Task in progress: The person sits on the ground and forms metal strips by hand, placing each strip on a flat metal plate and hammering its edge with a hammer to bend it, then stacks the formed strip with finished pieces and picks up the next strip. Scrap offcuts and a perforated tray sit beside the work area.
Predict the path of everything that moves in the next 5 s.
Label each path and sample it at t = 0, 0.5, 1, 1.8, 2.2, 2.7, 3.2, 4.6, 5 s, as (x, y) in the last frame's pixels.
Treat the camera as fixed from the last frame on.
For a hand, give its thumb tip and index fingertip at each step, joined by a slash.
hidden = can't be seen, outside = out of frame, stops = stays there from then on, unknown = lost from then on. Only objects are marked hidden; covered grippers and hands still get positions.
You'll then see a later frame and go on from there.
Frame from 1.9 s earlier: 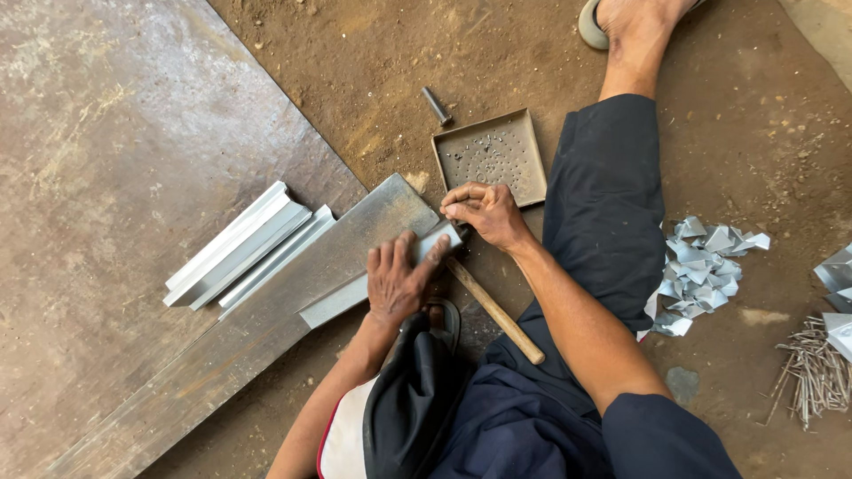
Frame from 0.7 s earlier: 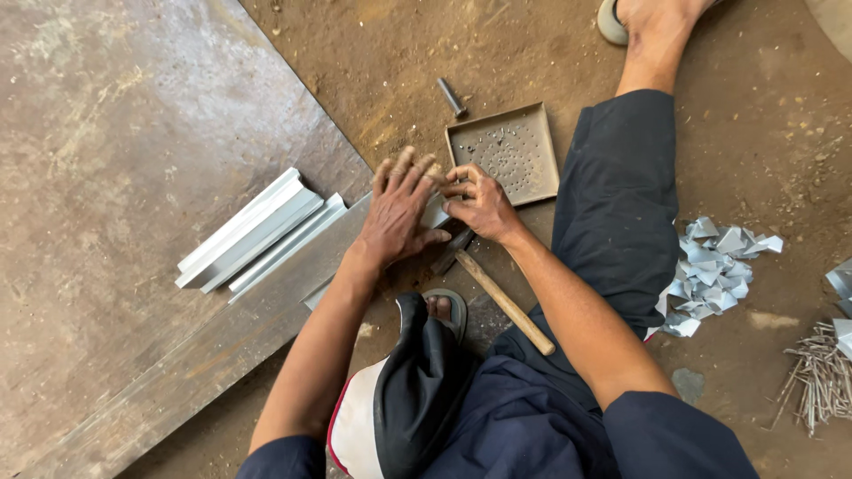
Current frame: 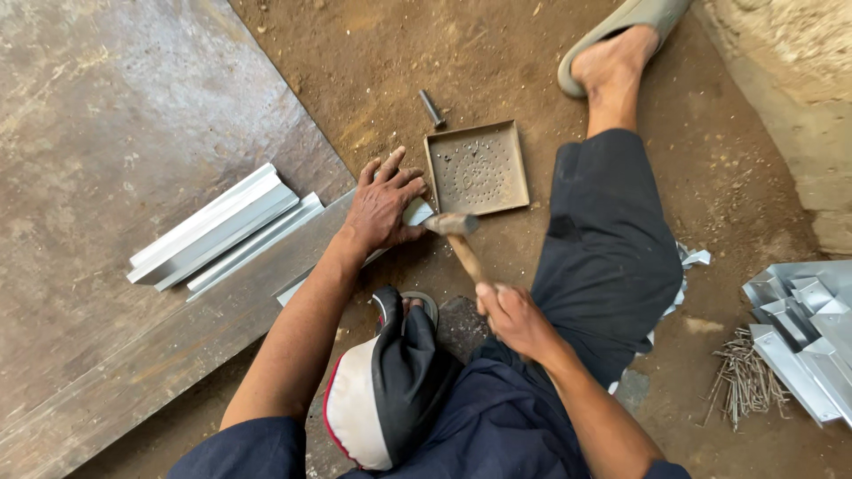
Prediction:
wooden-handled hammer: (479, 277) (467, 260) (465, 256) (455, 258) (518, 292) (585, 339) (468, 243) (479, 307) (479, 307)
folded silver metal strip: (354, 254) (350, 257) (352, 257) (352, 257) (354, 256) (355, 255) (355, 254) (293, 262) (311, 261)
left hand: (418, 234)/(421, 190) (417, 233)/(424, 188) (416, 228)/(422, 186) (418, 231)/(417, 185) (418, 233)/(417, 184) (418, 229)/(417, 181) (420, 229)/(416, 178) (293, 319)/(294, 310) (331, 274)/(311, 250)
right hand: (484, 291)/(490, 306) (472, 271)/(478, 284) (475, 275)/(471, 301) (461, 276)/(467, 293) (481, 292)/(479, 308) (501, 282)/(496, 289) (475, 269)/(477, 288) (359, 250)/(352, 250) (392, 249)/(396, 236)

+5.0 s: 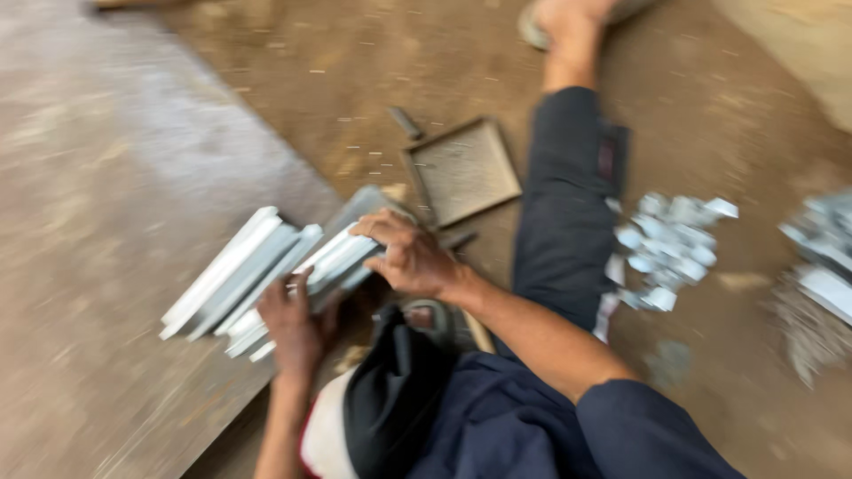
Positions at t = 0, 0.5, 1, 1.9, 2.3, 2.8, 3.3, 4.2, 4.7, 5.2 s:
wooden-handled hammer: (475, 326) (475, 326) (475, 326) (475, 326) (475, 326) (475, 326) (475, 326) (475, 326) (475, 326) (490, 291)
folded silver metal strip: (309, 290) (311, 287) (308, 284) (308, 284) (308, 284) (308, 284) (308, 284) (331, 263) (335, 262) (340, 252)
small folded metal corner piece: hidden hidden (676, 244) (437, 300) (425, 280) (425, 275) (428, 261) (398, 207) hidden hidden
left hand: (333, 298)/(310, 279) (334, 285)/(316, 276) (340, 279)/(320, 261) (431, 302)/(418, 269) (438, 283)/(429, 234) (436, 275)/(424, 230) (430, 263)/(433, 270) (371, 239)/(353, 221) (374, 242)/(357, 213) (398, 209)/(387, 180)
right hand: (380, 265)/(380, 252) (641, 249)/(648, 247) (658, 227)/(660, 229) (441, 326)/(425, 294) (427, 293)/(423, 278) (429, 290)/(420, 275) (434, 273)/(430, 251) (403, 223)/(385, 201) (409, 245)/(427, 251) (463, 285)/(473, 291)

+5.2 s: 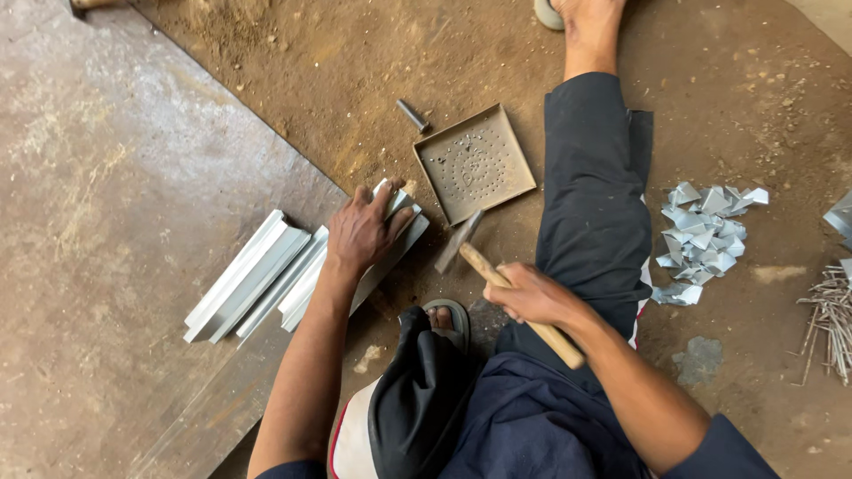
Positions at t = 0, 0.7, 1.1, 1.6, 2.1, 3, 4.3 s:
wooden-handled hammer: (511, 293) (481, 228) (477, 238) (488, 294) (484, 300) (484, 300) (495, 310)
folded silver metal strip: (353, 258) (349, 263) (350, 265) (350, 261) (346, 258) (337, 247) (333, 242)
left hand: (411, 211)/(398, 180) (404, 213)/(393, 186) (403, 215)/(392, 187) (401, 218)/(404, 195) (403, 220)/(404, 196) (394, 180)/(399, 173) (389, 175)/(405, 186)
right hand: (483, 286)/(494, 292) (469, 209)/(484, 236) (466, 220)/(484, 248) (467, 262)/(479, 257) (474, 154)/(465, 156) (430, 226)/(427, 224) (485, 313)/(493, 315)

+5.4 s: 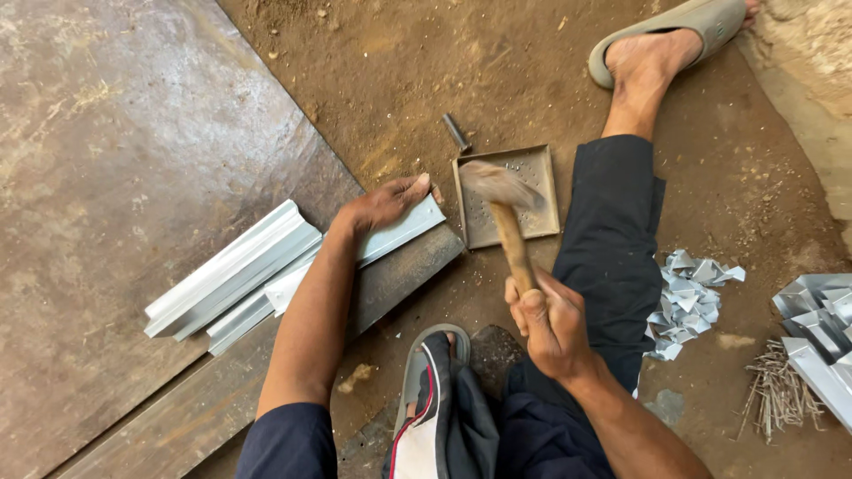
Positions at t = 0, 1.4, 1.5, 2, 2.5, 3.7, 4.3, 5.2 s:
wooden-handled hammer: (519, 259) (560, 303) (552, 303) (542, 274) (549, 311) (507, 338) stops
folded silver metal strip: (359, 250) (382, 306) (397, 312) (403, 301) (408, 301) (405, 300) (404, 300) (409, 316)
left hand: (430, 179)/(440, 203) (438, 272)/(458, 237) (446, 276)/(467, 245) (430, 275)/(452, 245) (441, 275)/(459, 246) (441, 283)/(459, 245) (438, 283)/(458, 245) (447, 298)/(475, 269)
right hand: (531, 297)/(514, 316) (540, 310)/(549, 335) (533, 308)/(546, 331) (520, 283)/(540, 303) (526, 323)/(545, 336) (527, 188)/(524, 191) (512, 192)/(507, 194) (458, 244)/(451, 239)

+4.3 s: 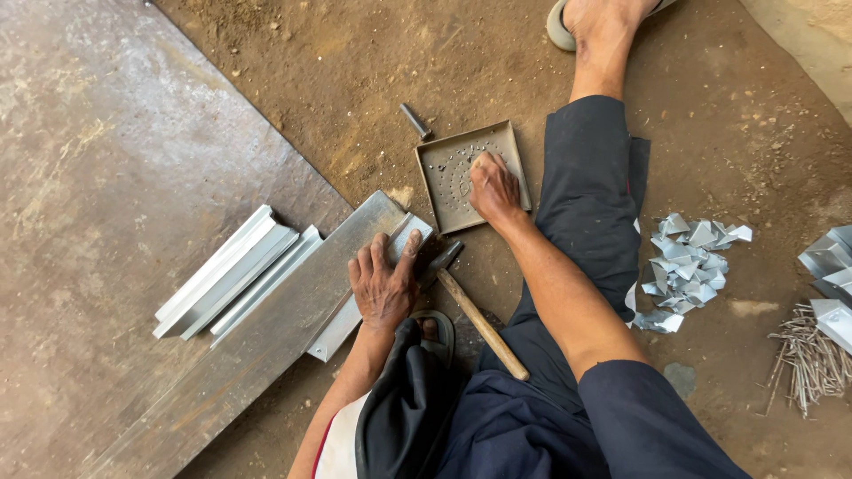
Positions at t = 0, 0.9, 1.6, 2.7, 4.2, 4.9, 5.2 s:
wooden-handled hammer: (477, 318) (477, 318) (477, 318) (478, 269) (468, 263) (522, 248) (463, 267)
left hand: (405, 270)/(415, 231) (414, 283)/(434, 253) (415, 267)/(404, 230) (423, 253)/(417, 212) (425, 252)/(414, 207) stops
right hand: (475, 171)/(470, 175) (422, 230)/(415, 225) (418, 227)/(418, 204) (488, 291)/(501, 306) (478, 288)/(483, 319) (521, 295)/(519, 311) (476, 289)/(483, 299)

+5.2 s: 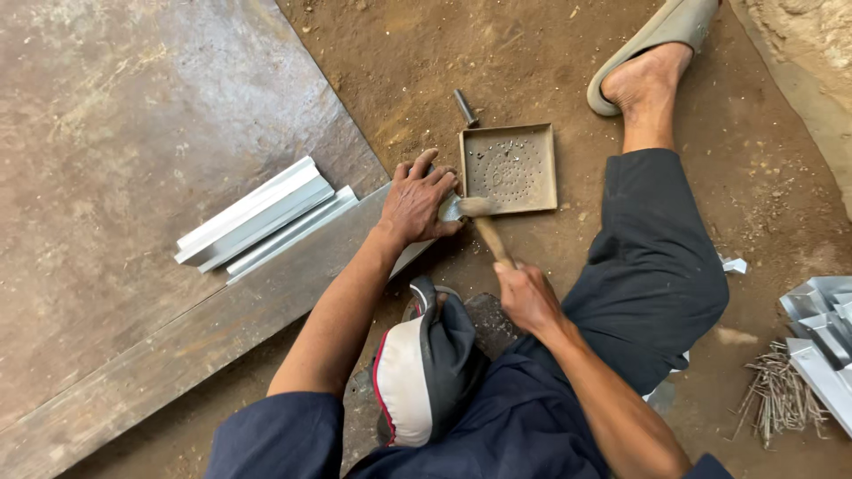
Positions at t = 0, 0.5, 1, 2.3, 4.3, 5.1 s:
wooden-handled hammer: (495, 245) (557, 282) (485, 241) (486, 307) stops
folded silver metal strip: (402, 242) (399, 254) (355, 240) (496, 249) outside hidden
folded silver metal strip: (253, 214) (253, 214) (253, 214) (253, 214) hidden (280, 268)
left hand: (455, 226)/(452, 182) (438, 235)/(444, 200) (410, 227)/(398, 195) (485, 277)/(516, 237) unknown
right hand: (507, 264)/(509, 277) (552, 286)/(548, 320) (486, 259)/(494, 279) (490, 289)/(502, 274) (554, 275)/(568, 286) (506, 240)/(505, 231)

